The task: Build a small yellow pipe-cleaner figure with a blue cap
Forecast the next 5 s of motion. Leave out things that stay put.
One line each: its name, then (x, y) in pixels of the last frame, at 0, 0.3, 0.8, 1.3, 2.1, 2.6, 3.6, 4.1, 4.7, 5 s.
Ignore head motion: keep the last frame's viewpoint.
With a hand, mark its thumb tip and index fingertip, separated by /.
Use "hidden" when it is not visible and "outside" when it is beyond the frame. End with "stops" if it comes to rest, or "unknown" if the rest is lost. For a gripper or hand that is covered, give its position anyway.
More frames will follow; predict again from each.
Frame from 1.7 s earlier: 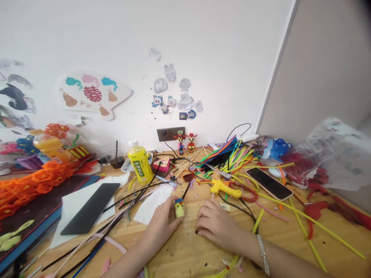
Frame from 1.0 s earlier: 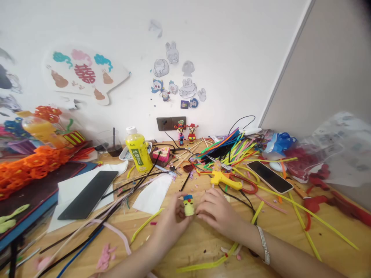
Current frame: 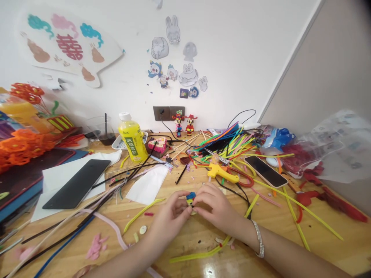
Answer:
yellow pipe-cleaner figure with blue cap: (191, 201) (190, 200) (185, 198) (178, 194) (176, 190) (179, 191) (179, 193) (179, 193) (177, 192) (176, 192)
yellow hot glue gun: (221, 172) (221, 172) (221, 172) (217, 170) (232, 165) (214, 183) (212, 184) (211, 185) (213, 182) (214, 175)
left hand: (176, 210)/(173, 198) (176, 208)/(172, 199) (170, 199)/(163, 196) (164, 193)/(161, 185) (159, 189)/(159, 185) (160, 192)/(162, 186) (161, 194)/(163, 189) (160, 195)/(163, 189) (158, 193)/(162, 188) (157, 190)/(160, 186)
right hand: (175, 209)/(176, 209) (176, 209)/(175, 210) (177, 209)/(178, 211) (209, 178)/(202, 168) (213, 170)/(208, 173) (197, 191)/(198, 192) (195, 193)/(195, 193) (195, 193)/(194, 193) (196, 187)/(203, 185) (210, 182)/(202, 174)

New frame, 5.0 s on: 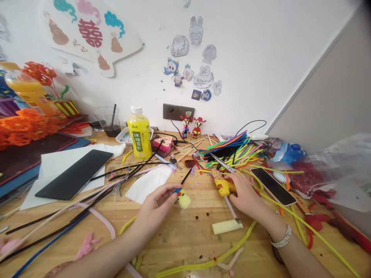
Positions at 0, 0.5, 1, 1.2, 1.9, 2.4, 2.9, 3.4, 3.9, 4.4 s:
yellow pipe-cleaner figure with blue cap: (183, 198) (185, 203) (192, 210) (193, 211) (193, 213) (193, 213) (194, 214) (191, 213) (189, 198) (184, 192)
yellow hot glue gun: (223, 185) (227, 185) (227, 185) (227, 185) (227, 185) (227, 185) (227, 185) (221, 188) (233, 182) (227, 211)
tiny black eye piece: (208, 214) (208, 214) (201, 209) (199, 210) (198, 212) (198, 213) (198, 214) (194, 212) (188, 194) (183, 189)
left hand: (163, 194)/(165, 190) (166, 200)/(168, 194) (171, 211)/(172, 202) (173, 214)/(175, 205) (174, 216)/(176, 208) (174, 216)/(177, 209) (173, 215)/(177, 207) (171, 212)/(175, 204) (171, 205)/(163, 202) (164, 199)/(158, 198)
right hand: (216, 192)/(208, 182) (191, 216)/(191, 217) (186, 211)/(185, 212) (183, 213)/(183, 214) (182, 215)/(182, 215) (182, 214)/(183, 216) (184, 213)/(183, 214) (204, 194)/(198, 187) (214, 188)/(211, 182) (201, 227)/(202, 214)

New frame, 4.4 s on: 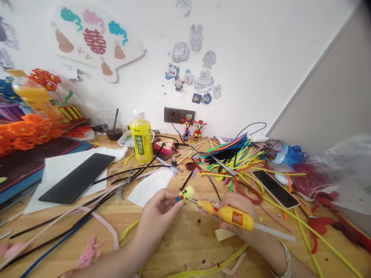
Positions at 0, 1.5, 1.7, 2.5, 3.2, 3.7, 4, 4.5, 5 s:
yellow pipe-cleaner figure with blue cap: (186, 195) (187, 197) (187, 196) (186, 199) (190, 205) (193, 208) (195, 210) stops
yellow hot glue gun: (230, 214) (228, 212) (228, 213) (220, 191) (224, 192) stops
tiny black eye piece: (185, 192) (186, 193) (186, 193) (187, 195) (192, 201) (195, 204) (197, 206) stops
tiny black eye piece: (199, 221) (199, 221) (199, 221) (199, 221) (199, 222) (201, 212) (198, 214) stops
left hand: (167, 203)/(160, 202) (168, 206)/(162, 204) (168, 206)/(162, 203) (164, 198)/(164, 195) (167, 204)/(170, 200) (173, 213)/(171, 212) (175, 216)/(172, 214) stops
right hand: (204, 230)/(205, 218) (202, 225)/(209, 220) (202, 225)/(210, 220) (215, 200)/(204, 190) (183, 223)/(182, 226) (188, 213)/(185, 216) (186, 215)/(183, 218) stops

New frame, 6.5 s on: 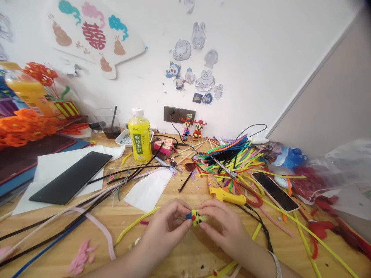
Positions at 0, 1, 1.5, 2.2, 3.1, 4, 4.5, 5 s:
right hand: (185, 225)/(180, 219) (188, 226)/(182, 220) (188, 226)/(182, 220) (188, 225)/(184, 221) (189, 226)/(185, 222) (189, 229)/(183, 226) (191, 227)/(182, 225) (190, 224)/(185, 219)

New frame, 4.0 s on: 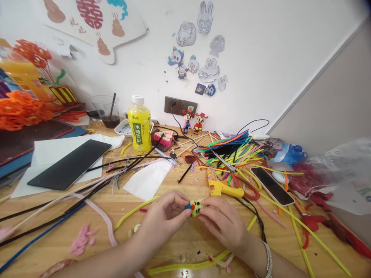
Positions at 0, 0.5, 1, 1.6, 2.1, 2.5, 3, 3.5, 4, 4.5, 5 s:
yellow pipe-cleaner figure with blue cap: (194, 208) (195, 208) (195, 207) (194, 210) (195, 211) (195, 207) (194, 202) (203, 203) (216, 200) (211, 201) (209, 206)
left hand: (174, 213)/(170, 213) (175, 213)/(169, 213) (171, 214)/(172, 213) (171, 216)/(174, 219) (171, 217)/(176, 220) (170, 208)/(173, 203) (174, 214)/(176, 190) (182, 213)/(182, 188) (197, 202)/(192, 181) (192, 205)/(188, 185) (192, 215)/(189, 185)
right hand: (187, 218)/(181, 216) (189, 216)/(180, 215) (188, 214)/(183, 209) (184, 212)/(181, 211) (182, 210)/(182, 210) (180, 213)/(179, 206) (182, 211)/(181, 192) (185, 205)/(185, 191) (199, 198)/(193, 188) (191, 199)/(190, 192) (198, 203)/(192, 203)

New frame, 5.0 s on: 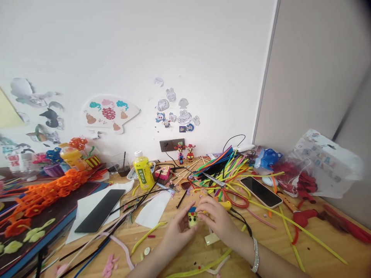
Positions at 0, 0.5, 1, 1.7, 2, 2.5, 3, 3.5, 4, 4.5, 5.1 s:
left hand: (181, 228)/(178, 204) (179, 236)/(183, 208) (178, 237)/(182, 209) (179, 233)/(179, 208) (176, 225)/(174, 206) (175, 222)/(174, 207) (176, 223)/(177, 213) (176, 225)/(177, 211) (175, 226)/(178, 206) (175, 225)/(177, 206) (177, 225)/(177, 203)
right hand: (181, 216)/(177, 217) (180, 218)/(182, 223) (180, 221)/(181, 225) (190, 200)/(191, 208) (185, 205)/(184, 209) (179, 216)/(175, 210) (177, 214)/(171, 214) (177, 213)/(173, 221) (178, 214)/(179, 228) (177, 215)/(179, 228) (177, 213)/(173, 223)

